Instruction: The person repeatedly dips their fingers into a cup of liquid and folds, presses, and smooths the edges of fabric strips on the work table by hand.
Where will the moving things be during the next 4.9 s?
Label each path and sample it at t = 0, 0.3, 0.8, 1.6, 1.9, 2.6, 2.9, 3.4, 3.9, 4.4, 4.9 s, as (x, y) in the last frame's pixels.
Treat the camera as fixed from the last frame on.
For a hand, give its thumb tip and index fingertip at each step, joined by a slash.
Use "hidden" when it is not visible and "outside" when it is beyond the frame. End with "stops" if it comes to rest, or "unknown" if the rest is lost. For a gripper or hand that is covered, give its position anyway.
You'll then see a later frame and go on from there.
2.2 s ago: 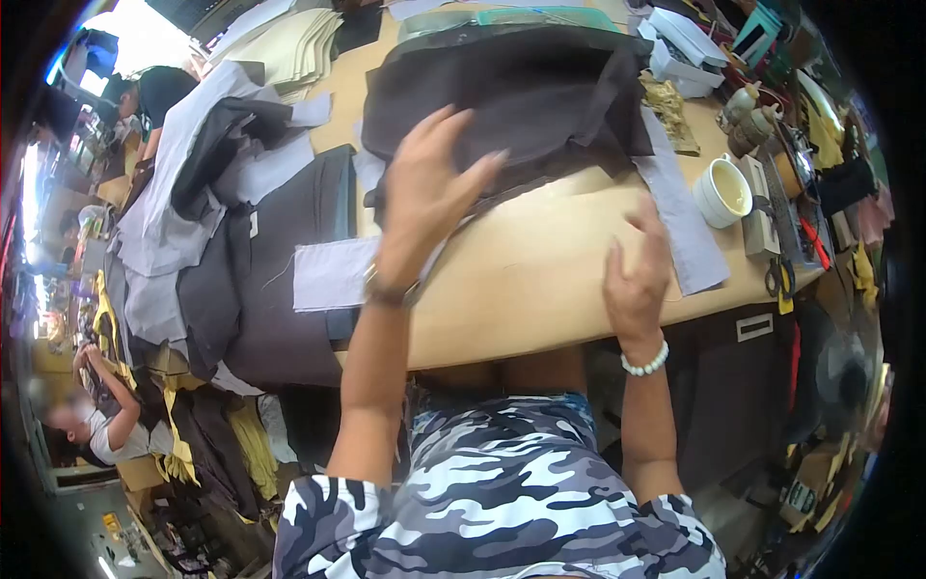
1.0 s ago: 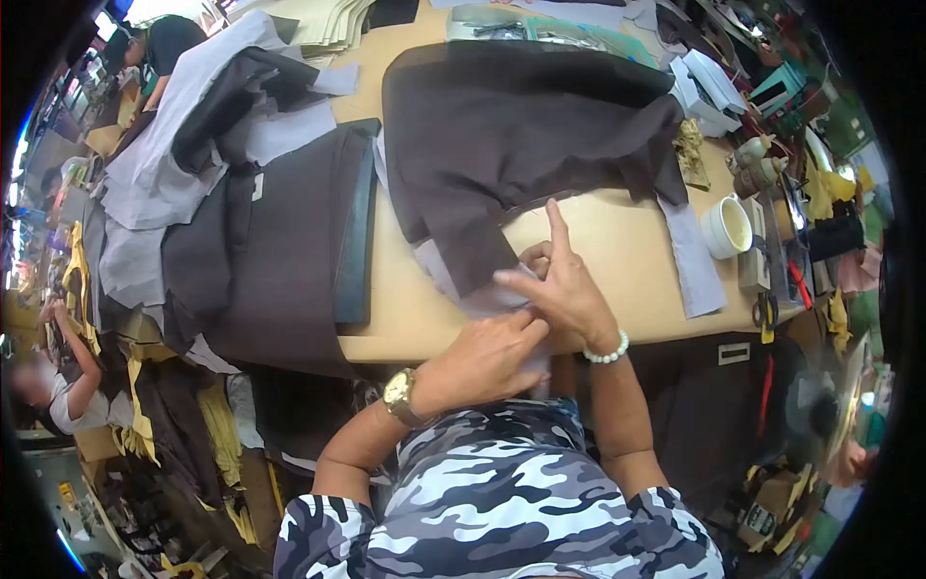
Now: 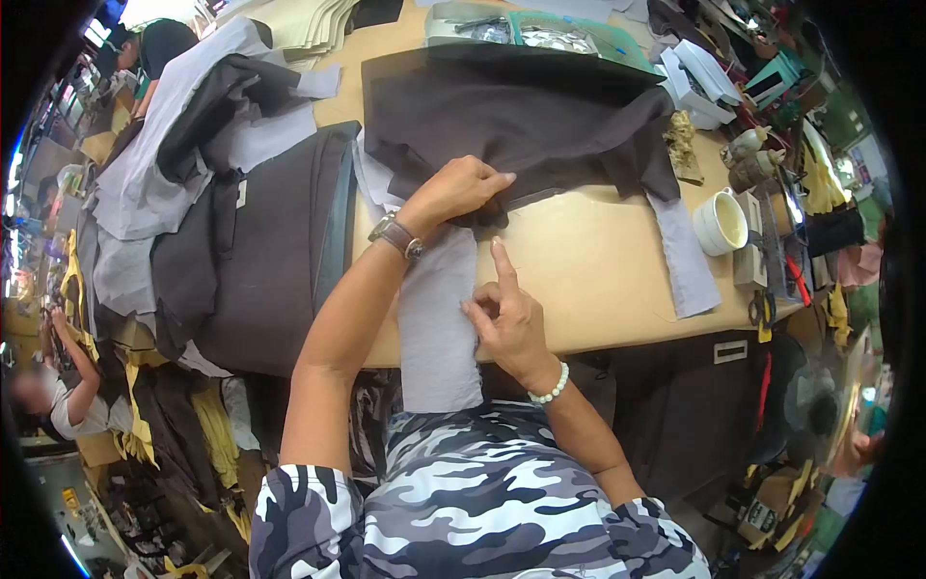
dark brown fabric panel: (514, 123) (509, 126) (516, 129) (519, 111) (517, 100) (515, 104) stops
light lavender fabric strip: (438, 318) (439, 325) (454, 273) (454, 273) (454, 273) (444, 202) (467, 258) (459, 264) (455, 268) (445, 268) (448, 257)
left hand: (509, 181)/(496, 197) (471, 233)/(475, 221) (464, 212)/(457, 202) (456, 162)/(464, 134) (453, 144)/(460, 119) (375, 147)/(438, 141) (429, 118)/(447, 124) (429, 141)/(422, 136) (441, 258)/(438, 248) (451, 162)/(428, 180) (448, 141)/(462, 133)
right hand: (467, 308)/(497, 239) (468, 308)/(498, 241) (516, 301)/(541, 239) (530, 140)/(562, 89) (492, 179)/(544, 115) (465, 178)/(508, 129) (483, 216)/(523, 176) (491, 284)/(514, 224) (490, 291)/(489, 239) (492, 291)/(494, 235) (486, 308)/(487, 255)

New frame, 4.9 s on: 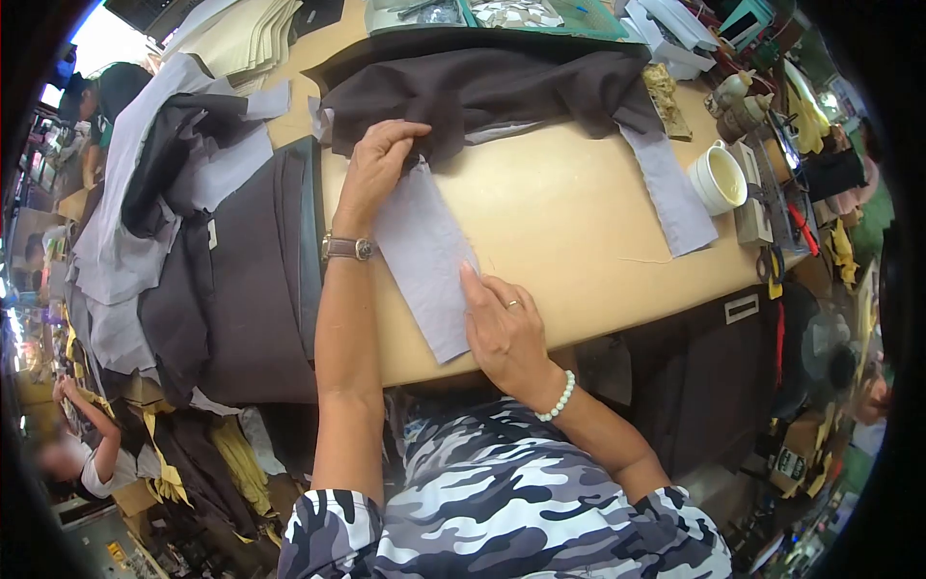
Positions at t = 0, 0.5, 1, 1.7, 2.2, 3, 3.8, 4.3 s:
left hand: (407, 139)/(421, 127) (437, 190)/(426, 130) (410, 157)/(423, 129) (412, 173)/(420, 136) (433, 206)/(408, 118) (436, 211)/(406, 117) (436, 212)/(409, 118) (437, 222)/(410, 116)
right hand: (475, 313)/(465, 261) (726, 209)/(724, 172) (759, 205)/(748, 177) (504, 186)/(454, 165) (462, 181)/(423, 162) (458, 177)/(428, 162) (459, 175)/(427, 163) (449, 180)/(428, 173)

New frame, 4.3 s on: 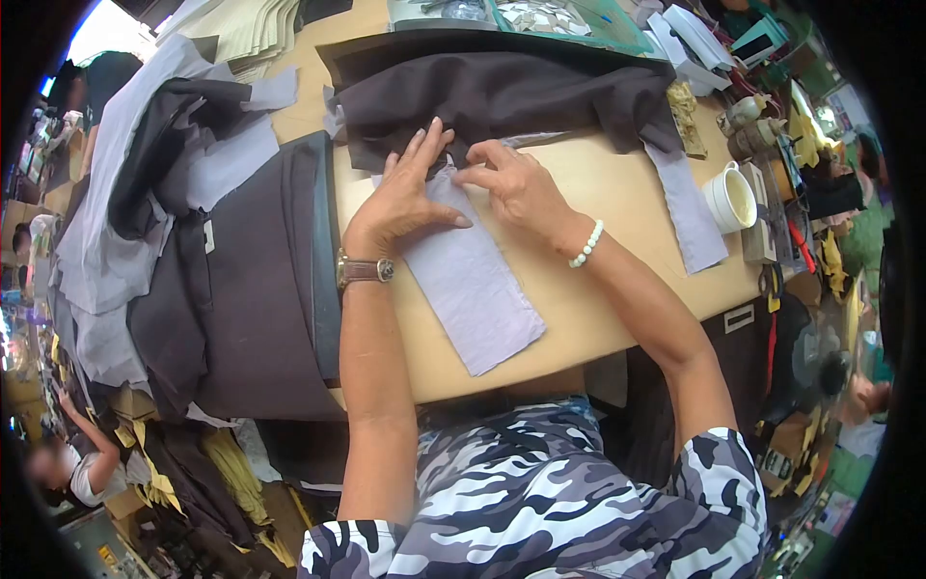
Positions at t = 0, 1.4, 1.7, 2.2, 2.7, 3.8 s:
left hand: (462, 232)/(437, 118) (445, 168)/(435, 119) (420, 138)/(432, 119) (414, 139)/(433, 120) (429, 213)/(433, 119) unknown
right hand: (478, 189)/(456, 180) (712, 176)/(693, 146) (757, 230)/(744, 203) (756, 236)/(749, 225) (510, 192)/(463, 188) (523, 267)/(498, 268)

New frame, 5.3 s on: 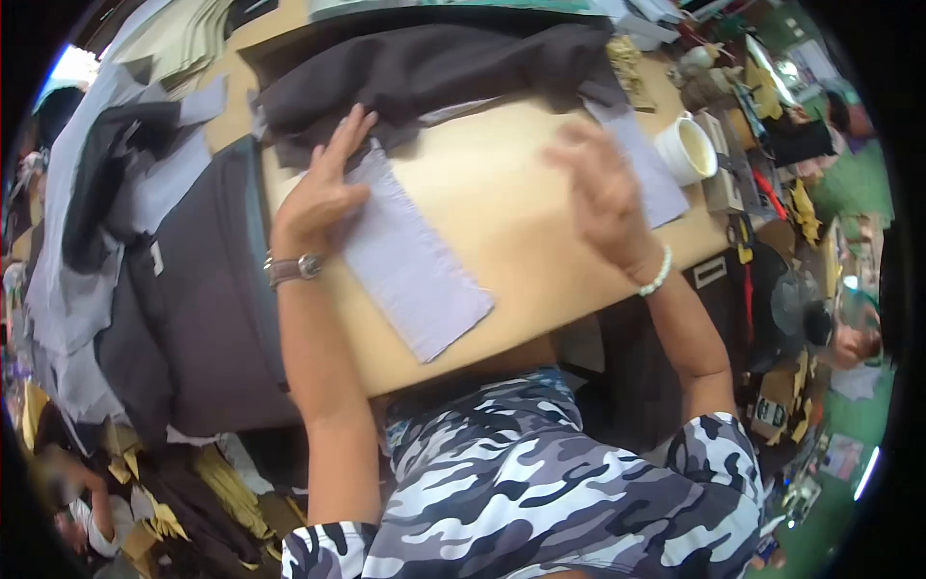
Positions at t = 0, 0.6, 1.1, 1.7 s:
light lavender fabric strip: (408, 263) (387, 247) (375, 262) (367, 271)
left hand: (358, 195)/(361, 105) (449, 337)/(449, 297) (419, 350)/(429, 323) (408, 357)/(416, 333)
right hand: (585, 177)/(549, 152) (722, 171)/(709, 148) (504, 247)/(465, 255) (467, 318)/(439, 329)

